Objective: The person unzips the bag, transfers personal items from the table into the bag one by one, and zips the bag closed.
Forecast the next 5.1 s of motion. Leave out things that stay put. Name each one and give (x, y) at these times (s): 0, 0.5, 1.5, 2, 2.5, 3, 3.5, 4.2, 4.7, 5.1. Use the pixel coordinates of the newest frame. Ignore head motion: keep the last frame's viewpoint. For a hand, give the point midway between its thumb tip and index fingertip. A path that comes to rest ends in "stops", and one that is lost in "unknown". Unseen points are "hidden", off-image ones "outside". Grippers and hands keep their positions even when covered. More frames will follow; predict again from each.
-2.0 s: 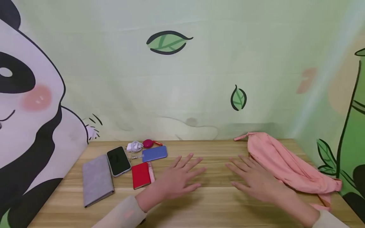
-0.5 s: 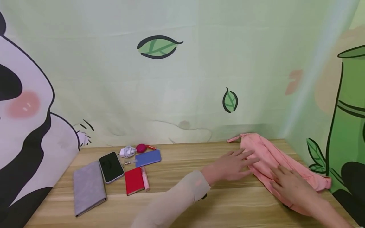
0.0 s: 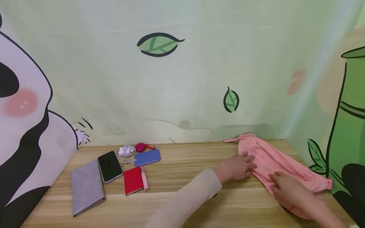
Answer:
pink fabric sling bag: (277, 167) (272, 165) (267, 160) (263, 166) (263, 170) (266, 169) (263, 171) (269, 166) (271, 160) (263, 172)
left hand: (247, 166) (245, 175) (242, 162) (253, 166) (239, 158) (243, 166) (241, 163) (243, 157) (246, 150) (243, 162)
right hand: (261, 176) (263, 176) (254, 169) (263, 165) (267, 166) (274, 160) (266, 161) (273, 147) (275, 141) (266, 157)

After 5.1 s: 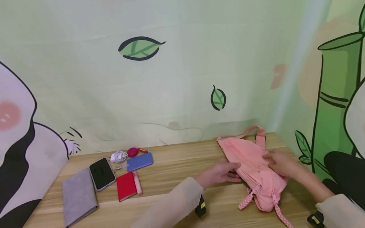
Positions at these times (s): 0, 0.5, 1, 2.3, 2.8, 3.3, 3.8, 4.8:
left hand: (234, 159) (223, 156) (235, 160) (241, 171) (233, 157) (232, 153) (230, 159) (232, 182)
right hand: (256, 152) (241, 154) unknown

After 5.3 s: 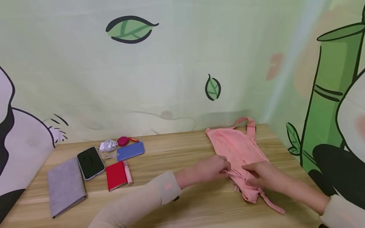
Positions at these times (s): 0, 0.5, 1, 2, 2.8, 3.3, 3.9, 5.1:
gray notebook: (67, 187) (67, 187) (67, 187) (67, 187) (67, 187) (67, 187) (63, 179) (55, 177)
left hand: (223, 169) (206, 143) (204, 143) (195, 131) (158, 156) (110, 159) (88, 171) (71, 174)
right hand: (236, 169) (235, 175) (230, 161) (225, 164) (227, 164) (230, 153) (227, 152) (231, 145)

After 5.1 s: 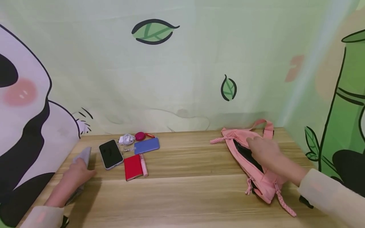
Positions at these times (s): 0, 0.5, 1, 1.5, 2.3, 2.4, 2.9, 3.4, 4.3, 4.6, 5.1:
pink fabric sling bag: (252, 160) (252, 160) (256, 161) (258, 163) (260, 165) (260, 165) (256, 162) (255, 162) (256, 162) (258, 163) (261, 162)
gray notebook: (82, 164) (86, 149) (136, 143) (194, 157) (234, 165) (236, 163) (234, 159) (244, 161) (235, 155) (237, 155) (242, 156)
left hand: (94, 163) (89, 159) (131, 150) (183, 158) (221, 161) (222, 158) (223, 159) (234, 158) (218, 142) (220, 142) (227, 145)
right hand: (245, 145) (247, 146) (242, 151) (246, 152) (243, 147) (242, 147) (242, 141) (237, 142) stops

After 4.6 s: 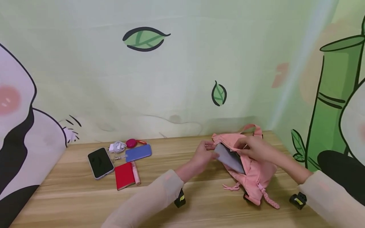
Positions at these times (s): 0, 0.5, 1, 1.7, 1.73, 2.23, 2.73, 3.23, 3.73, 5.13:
gray notebook: (229, 159) (234, 159) (235, 160) (227, 158) (227, 159) (225, 151) (226, 155) (230, 156) stops
left hand: (212, 146) (219, 149) (221, 150) (216, 146) (215, 145) (213, 148) (219, 149) (214, 141) (213, 144) (217, 141)
right hand: (230, 147) (230, 148) (230, 149) (224, 148) (224, 149) (226, 141) unknown

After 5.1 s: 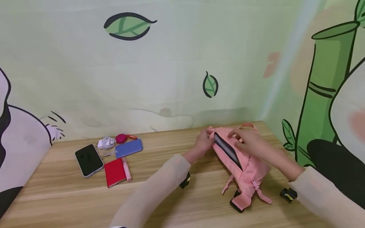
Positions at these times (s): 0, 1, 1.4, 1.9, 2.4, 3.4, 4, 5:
pink fabric sling bag: (244, 161) (242, 160) (239, 160) (240, 160) (234, 158) (238, 159) stops
left hand: (209, 134) (205, 132) (214, 137) (205, 138) (126, 163) (122, 167) (116, 170) (122, 167)

